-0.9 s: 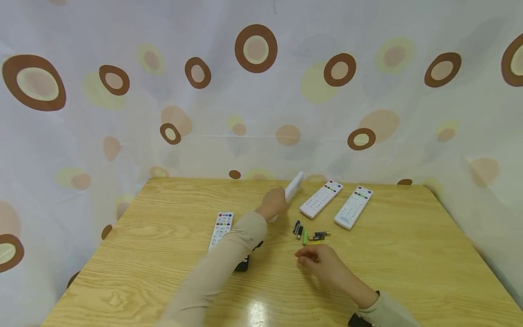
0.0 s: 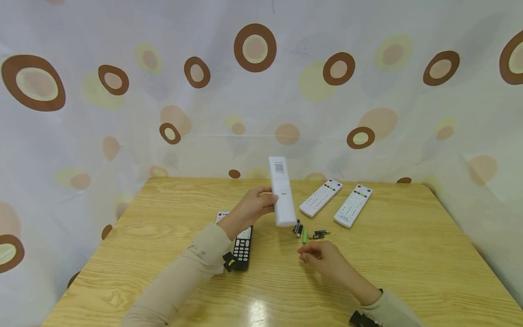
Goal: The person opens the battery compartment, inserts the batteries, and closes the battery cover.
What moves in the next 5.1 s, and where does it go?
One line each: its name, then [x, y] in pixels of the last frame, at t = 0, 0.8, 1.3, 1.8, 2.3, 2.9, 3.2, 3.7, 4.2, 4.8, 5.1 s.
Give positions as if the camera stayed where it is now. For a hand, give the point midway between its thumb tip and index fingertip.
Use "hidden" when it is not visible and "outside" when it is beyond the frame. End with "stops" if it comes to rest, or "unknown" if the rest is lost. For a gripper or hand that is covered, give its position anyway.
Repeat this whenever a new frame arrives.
long white remote control: [282, 192] [287, 201] [287, 206] [288, 208] [283, 208] [281, 207] [275, 204] [265, 201] stops
white battery cover: [284, 209] [289, 222] [288, 227] [288, 231] [289, 226] [291, 226] [299, 225] [301, 238] [292, 259] stops
left hand: [284, 192] [287, 203] [286, 207] [287, 209] [284, 210] [283, 208] [277, 205] [267, 201] stops
right hand: [304, 251] [298, 221] [294, 228] [294, 230] [294, 224] [295, 220] [303, 220] [311, 234] [303, 256] [303, 262] [312, 246]

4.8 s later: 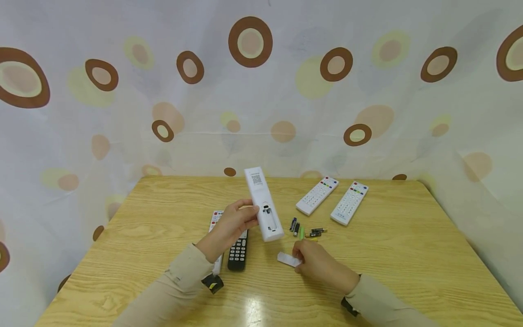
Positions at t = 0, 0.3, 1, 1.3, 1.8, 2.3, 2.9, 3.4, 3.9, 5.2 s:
long white remote control: [264, 203] [264, 203] [265, 206] [266, 206] [266, 207] [266, 207] [270, 208] [275, 210] [272, 210] [269, 213]
black and gold battery: [315, 235] hidden hidden hidden hidden [302, 224] [289, 213] [278, 226] [274, 227] [271, 229]
left hand: [265, 204] [265, 204] [266, 205] [267, 206] [267, 207] [268, 207] [271, 209] [275, 211] [273, 210] [270, 212]
right hand: [300, 261] [309, 244] [311, 230] [310, 231] [309, 229] [307, 222] [296, 208] [284, 218] [277, 232] [315, 224]

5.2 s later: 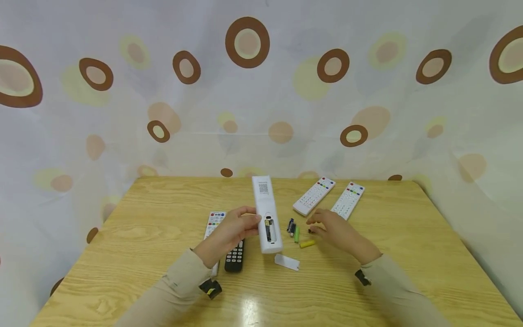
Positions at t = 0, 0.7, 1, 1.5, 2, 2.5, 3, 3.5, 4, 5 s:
black and gold battery: [313, 231] [314, 231] [307, 223] [291, 221] [281, 232] [280, 231] [281, 229] [281, 228] [283, 230] [274, 232]
right hand: [313, 224] [319, 229] [312, 223] [297, 221] [287, 235] [285, 236] [289, 228] [291, 228] [291, 230] [294, 262]

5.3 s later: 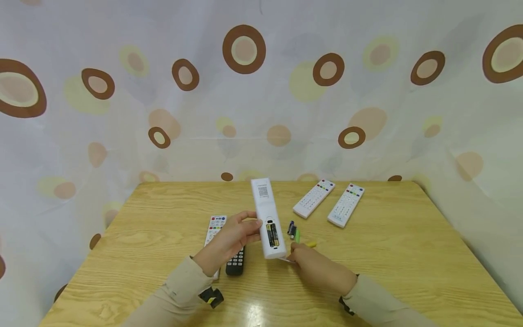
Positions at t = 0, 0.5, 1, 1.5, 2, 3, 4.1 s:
white battery cover: [287, 260] [293, 239] [297, 214] [287, 213] [278, 237] [280, 244] [279, 245]
left hand: [269, 217] [269, 217] [271, 217] [270, 218] [273, 218] [276, 220] [279, 222]
right hand: [295, 260] [301, 233] [310, 208] [298, 206] [284, 220] stops

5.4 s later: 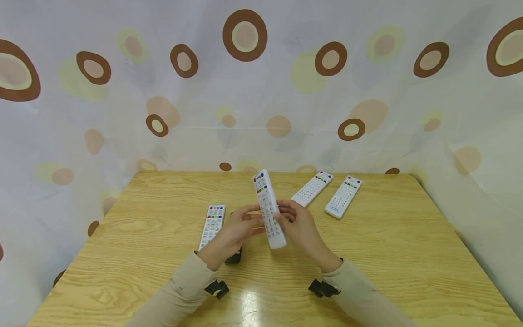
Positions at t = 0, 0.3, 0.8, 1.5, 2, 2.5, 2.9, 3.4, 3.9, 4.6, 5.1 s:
long white remote control: [269, 209] [269, 212] [261, 221] [259, 231] [259, 230] [260, 230] [267, 223] stops
left hand: [270, 211] [268, 212] [263, 222] [258, 235] [260, 234] [262, 233] [265, 230] [283, 206] [310, 189] [314, 194] [314, 195]
right hand: [281, 208] [282, 211] [274, 224] [271, 234] [274, 234] [275, 236] [276, 235] [289, 228] [306, 228] [314, 232] [315, 232]

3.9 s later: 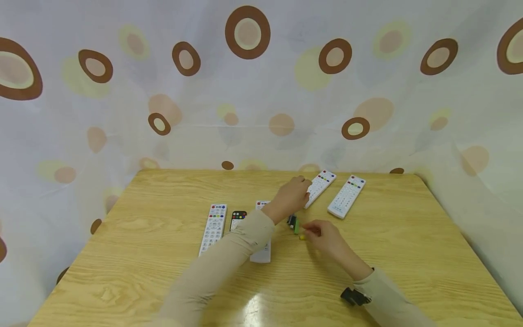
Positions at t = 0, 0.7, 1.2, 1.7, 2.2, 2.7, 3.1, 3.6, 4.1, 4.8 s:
short white remote control: [317, 187] [319, 185] [319, 185] [314, 188] [311, 187] [303, 181] [295, 183] [298, 187] [294, 187] [292, 191]
left hand: [313, 189] [317, 194] [316, 195] [315, 194] [313, 192] [304, 188] [298, 185] [300, 190] [296, 195] [294, 197]
right hand: [308, 228] [317, 232] [318, 233] [320, 233] [322, 233] [322, 231] [324, 230] [320, 211] [308, 199] [304, 200]

